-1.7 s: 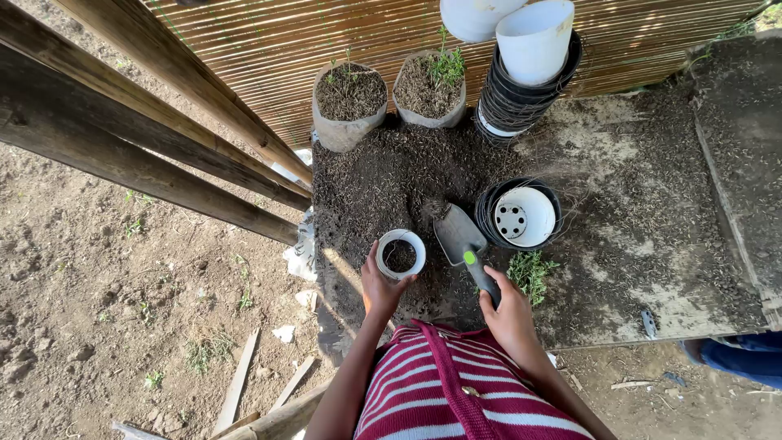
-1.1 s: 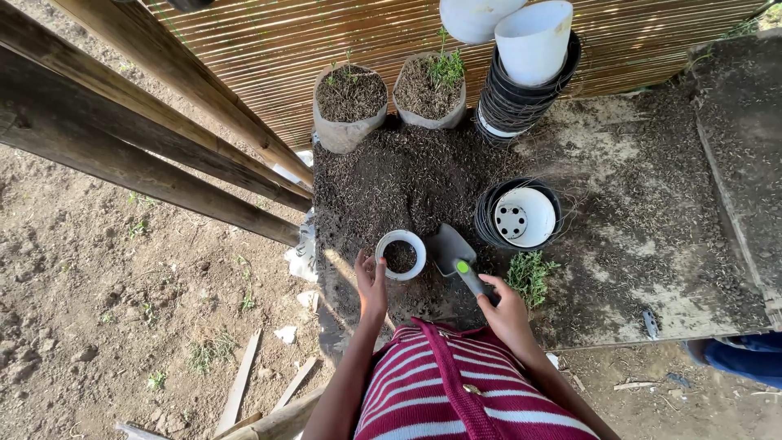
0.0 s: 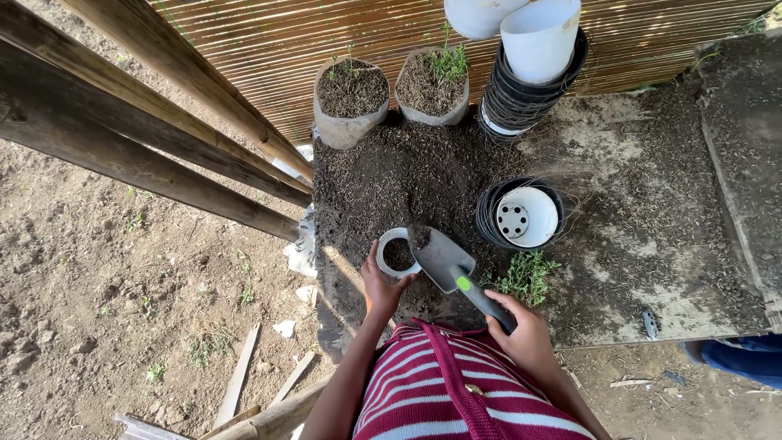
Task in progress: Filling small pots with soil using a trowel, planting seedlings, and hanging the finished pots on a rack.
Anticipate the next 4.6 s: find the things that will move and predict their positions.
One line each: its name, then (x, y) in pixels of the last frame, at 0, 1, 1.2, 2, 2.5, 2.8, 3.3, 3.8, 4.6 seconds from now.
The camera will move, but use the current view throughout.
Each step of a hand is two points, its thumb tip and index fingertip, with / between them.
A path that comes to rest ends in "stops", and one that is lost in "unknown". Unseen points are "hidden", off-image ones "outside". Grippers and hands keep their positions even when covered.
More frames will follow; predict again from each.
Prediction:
grey garden trowel with green-accented handle: (455, 274) (460, 267) (460, 262) (465, 272) (484, 272) (470, 257) (471, 258) (451, 277) (465, 265)
right hand: (489, 321)/(487, 294) (484, 303)/(483, 284) (483, 300)/(483, 280) (495, 317)/(496, 294) (504, 318)/(510, 298) (487, 296)/(490, 279) (496, 301)/(499, 284) (486, 323)/(487, 299) (488, 306)/(489, 286)

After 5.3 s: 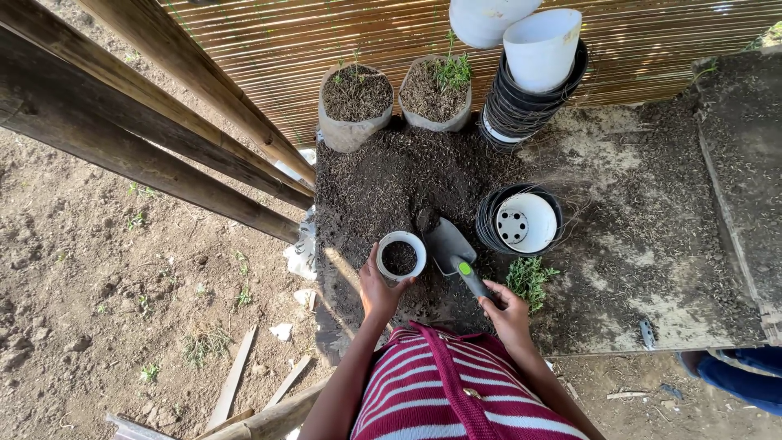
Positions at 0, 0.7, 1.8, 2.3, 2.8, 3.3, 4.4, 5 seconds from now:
grey garden trowel with green-accented handle: (459, 260) (456, 276) (468, 262) (457, 272) (462, 268) (458, 259) (453, 279) (461, 252)
right hand: (482, 302)/(484, 283) (492, 323)/(492, 299) (496, 308)/(498, 287) (490, 320)/(492, 296) (489, 310)/(489, 291) (480, 296)/(482, 277) (490, 323)/(488, 300) (481, 294)/(483, 275)

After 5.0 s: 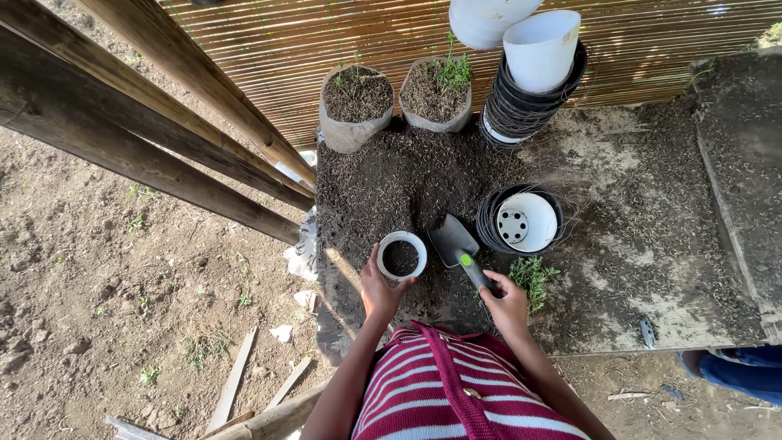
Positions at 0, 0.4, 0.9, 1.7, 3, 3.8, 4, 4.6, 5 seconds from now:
grey garden trowel with green-accented handle: (462, 253) (467, 259) (456, 276) (461, 252) (473, 279) (467, 257) (454, 278) (459, 253) (463, 253)
right hand: (481, 294)/(483, 275) (490, 304)/(492, 286) (489, 322)/(490, 298) (482, 290)/(484, 272) (507, 329)/(507, 309) (494, 302)/(494, 284) (491, 321)/(488, 302) (477, 292)/(481, 274) (484, 295)/(487, 277)

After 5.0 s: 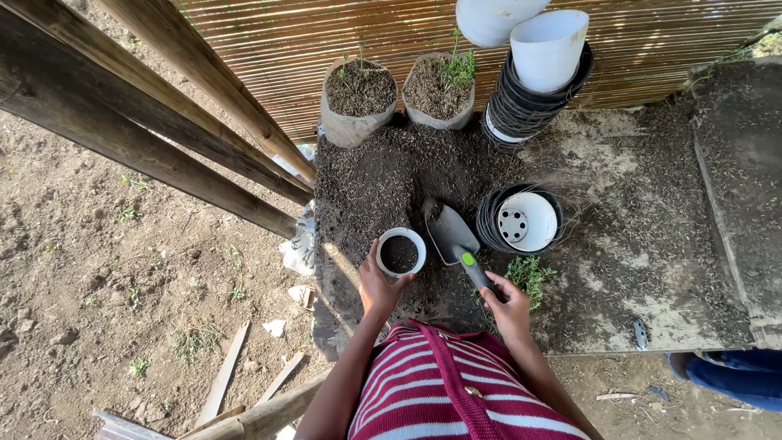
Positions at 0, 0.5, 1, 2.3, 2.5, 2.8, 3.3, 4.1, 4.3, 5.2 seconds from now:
grey garden trowel with green-accented handle: (462, 251) (455, 272) (452, 253) (460, 247) (467, 256) (461, 241) (433, 202) (450, 249) (461, 255) (472, 262)
right hand: (483, 292)/(486, 274) (486, 318)/(490, 299) (472, 289)/(477, 272) (478, 287)/(481, 271) (495, 305)/(497, 286) (484, 288)/(493, 266) (462, 239)/(454, 224) (473, 285)/(476, 273) (485, 292)/(487, 279) (494, 302)/(500, 283)

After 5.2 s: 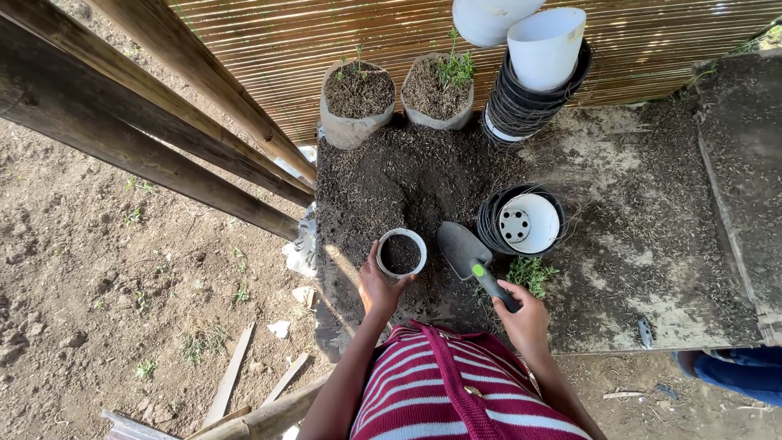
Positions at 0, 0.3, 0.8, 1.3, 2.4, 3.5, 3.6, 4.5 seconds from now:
grey garden trowel with green-accented handle: (472, 262) (458, 242) (459, 270) (468, 255) (448, 272) (460, 218) (456, 189) (461, 260)
right hand: (494, 301)/(501, 282) (476, 277)/(480, 261) (489, 318)/(495, 298) (482, 299)/(490, 282) (483, 318)/(483, 297) (480, 272)/(478, 245) (474, 242)/(471, 212) (478, 302)/(480, 283)

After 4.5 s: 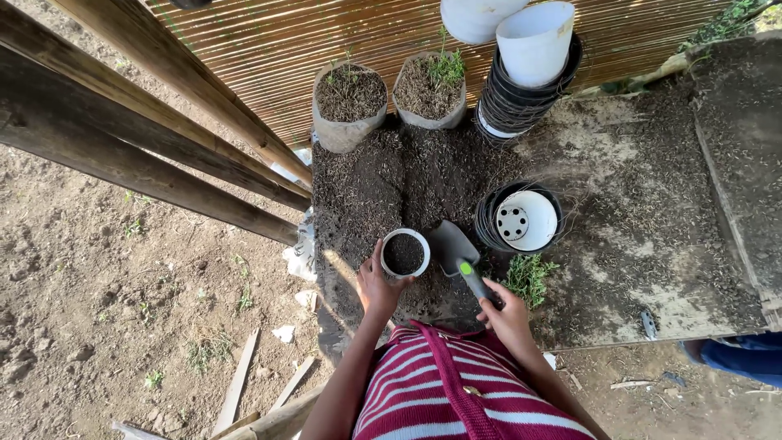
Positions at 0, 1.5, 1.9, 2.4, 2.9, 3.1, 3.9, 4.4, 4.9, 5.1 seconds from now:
grey garden trowel with green-accented handle: (461, 260) (478, 276) (456, 246) (466, 277) (444, 285) (453, 269) (451, 250) (466, 277) (439, 280) (465, 273)
right hand: (480, 302)/(480, 282) (507, 325)/(508, 300) (476, 286)/(478, 265) (501, 329)/(498, 303) (486, 327)/(474, 306) (490, 318)/(483, 293) (476, 292)/(478, 272) (500, 329)/(498, 301) (480, 322)/(470, 299) (506, 325)/(504, 292)

